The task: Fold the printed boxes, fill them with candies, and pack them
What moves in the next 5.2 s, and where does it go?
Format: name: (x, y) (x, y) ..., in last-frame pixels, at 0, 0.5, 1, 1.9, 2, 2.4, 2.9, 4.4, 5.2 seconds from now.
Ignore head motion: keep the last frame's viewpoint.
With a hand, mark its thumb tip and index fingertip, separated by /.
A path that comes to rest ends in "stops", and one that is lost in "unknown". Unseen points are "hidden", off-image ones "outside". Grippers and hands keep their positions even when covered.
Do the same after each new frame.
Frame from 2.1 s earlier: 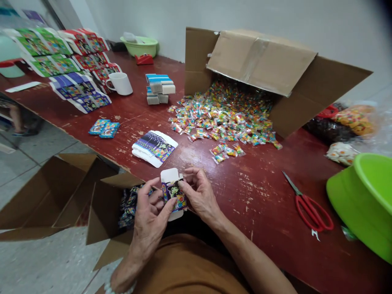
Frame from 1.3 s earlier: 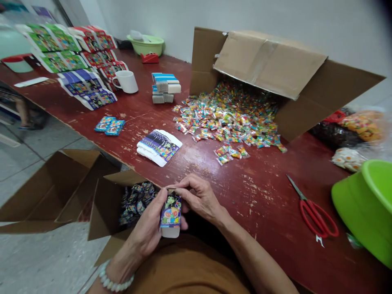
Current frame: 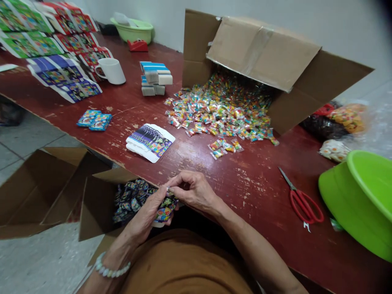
purple printed candy box: (165, 208) (165, 208) (156, 233) (164, 215) (163, 215) (169, 213) (164, 207) (158, 214) hidden
wrapped candy packet: (218, 154) (218, 154) (219, 155) (169, 196) (168, 196) hidden hidden hidden hidden
left hand: (169, 185)/(180, 183) (167, 183)/(173, 178) (158, 233)/(157, 222) (169, 196)/(174, 186) (170, 195)/(174, 185) (169, 191)/(179, 191) (168, 187)/(173, 178) (165, 187)/(173, 177) unknown
right hand: (169, 190)/(167, 192) (171, 195)/(162, 187) (216, 157)/(218, 152) (170, 198)/(168, 193) (169, 199)/(168, 189) (175, 200)/(171, 204) (169, 189)/(171, 179) (159, 204)/(161, 200) (158, 148)/(170, 139)

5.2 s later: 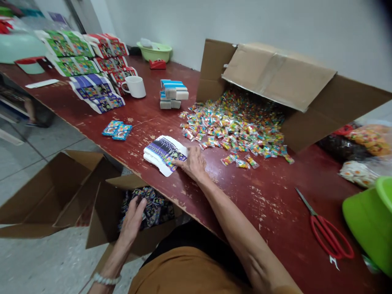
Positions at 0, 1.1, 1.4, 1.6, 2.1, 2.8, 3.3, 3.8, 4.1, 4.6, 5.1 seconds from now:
purple printed candy box: (174, 158) (188, 209) (191, 211) (192, 220) (186, 226) (184, 224) (190, 239) (151, 259) (173, 242) (173, 247) (171, 248)
wrapped candy packet: (229, 159) (229, 159) (229, 159) (229, 159) (229, 159) (229, 159) (225, 162) (221, 166) (180, 211) hidden hidden
right hand: (174, 159)/(185, 151) (191, 199)/(190, 202) (192, 196)/(193, 186) (191, 197)/(190, 200) (187, 201)/(186, 202) (185, 206)/(189, 210) (211, 174)/(211, 162) (221, 167)/(218, 166) (182, 210)/(181, 210) (182, 221)/(179, 213) (178, 223)/(176, 227)

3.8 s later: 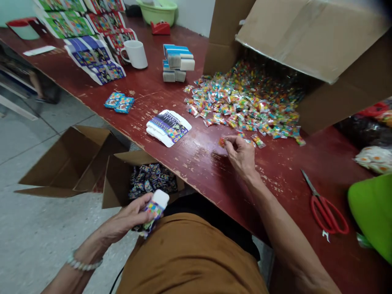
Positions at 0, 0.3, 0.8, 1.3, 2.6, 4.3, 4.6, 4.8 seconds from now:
purple printed candy box: (151, 216) (171, 202) (170, 204) (169, 205) hidden hidden hidden hidden
wrapped candy packet: (224, 142) (179, 179) hidden hidden hidden hidden hidden hidden
left hand: (159, 214)/(164, 206) (179, 198)/(177, 185) (173, 182)/(179, 175) (164, 173)/(180, 173) (60, 92)/(46, 82) unknown
right hand: (224, 143)/(221, 142) (181, 178)/(180, 179) (180, 187)/(178, 180) (177, 188)/(175, 193) (116, 154)/(111, 154) unknown

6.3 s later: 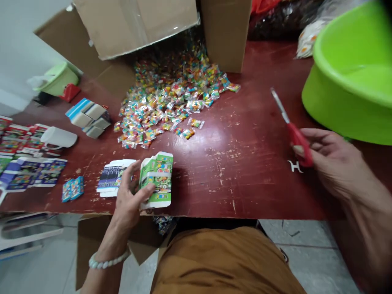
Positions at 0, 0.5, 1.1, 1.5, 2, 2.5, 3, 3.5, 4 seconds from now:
stack of flat green printed boxes: hidden (164, 183) (193, 178) (193, 175) (194, 177) (198, 178) (197, 173) (195, 172) (198, 168)
stack of flat green printed boxes: hidden (151, 178) (172, 170) (173, 165) (174, 169) (178, 167) (176, 163) (177, 160) (181, 156)
red-handled scissors: (295, 136) (272, 167) (239, 186) (221, 196) (210, 188) (222, 194) (200, 183) (201, 179) (244, 147)
white paper band: hidden (162, 176) (174, 168) stops
right hand: (289, 148)/(295, 135) (263, 192)/(262, 163) (246, 194)/(226, 180) (222, 188)/(219, 209) (209, 174)/(215, 201) (222, 179)/(226, 206) (196, 171)/(208, 188) (194, 172)/(205, 191) (232, 150)/(244, 148)

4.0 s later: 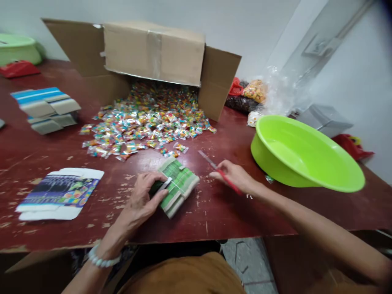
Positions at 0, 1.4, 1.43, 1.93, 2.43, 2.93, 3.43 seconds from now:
stack of flat green printed boxes: (168, 175) (165, 190) (165, 191) (156, 199) (152, 203) (135, 199) (121, 198)
red-handled scissors: (222, 174) (239, 162) stops
white paper band: (166, 183) hidden hidden hidden hidden (154, 196) (154, 196)
left hand: (163, 189)/(164, 183) (177, 197)/(167, 180) (177, 196)/(167, 181) (158, 199)/(149, 180) (153, 201)/(132, 182) (126, 202)/(123, 180) (109, 209)/(115, 178)
right hand: (210, 176)/(217, 177) (159, 163)/(162, 170) (159, 163)/(163, 170) (164, 171)/(165, 168) (174, 169)/(174, 166) (181, 170)/(179, 167) (182, 168)/(180, 167)

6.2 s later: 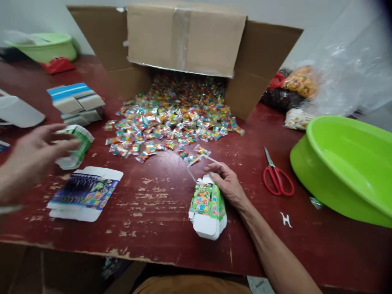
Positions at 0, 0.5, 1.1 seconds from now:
stack of flat green printed boxes: (207, 207) (207, 218) (204, 235)
white paper band: (196, 162) (194, 192) (223, 190)
left hand: (90, 147)/(81, 133) (208, 216)/(211, 209) (216, 243)/(198, 208)
right hand: (209, 173)/(207, 168) (213, 179)/(211, 176) (214, 193)/(210, 186)

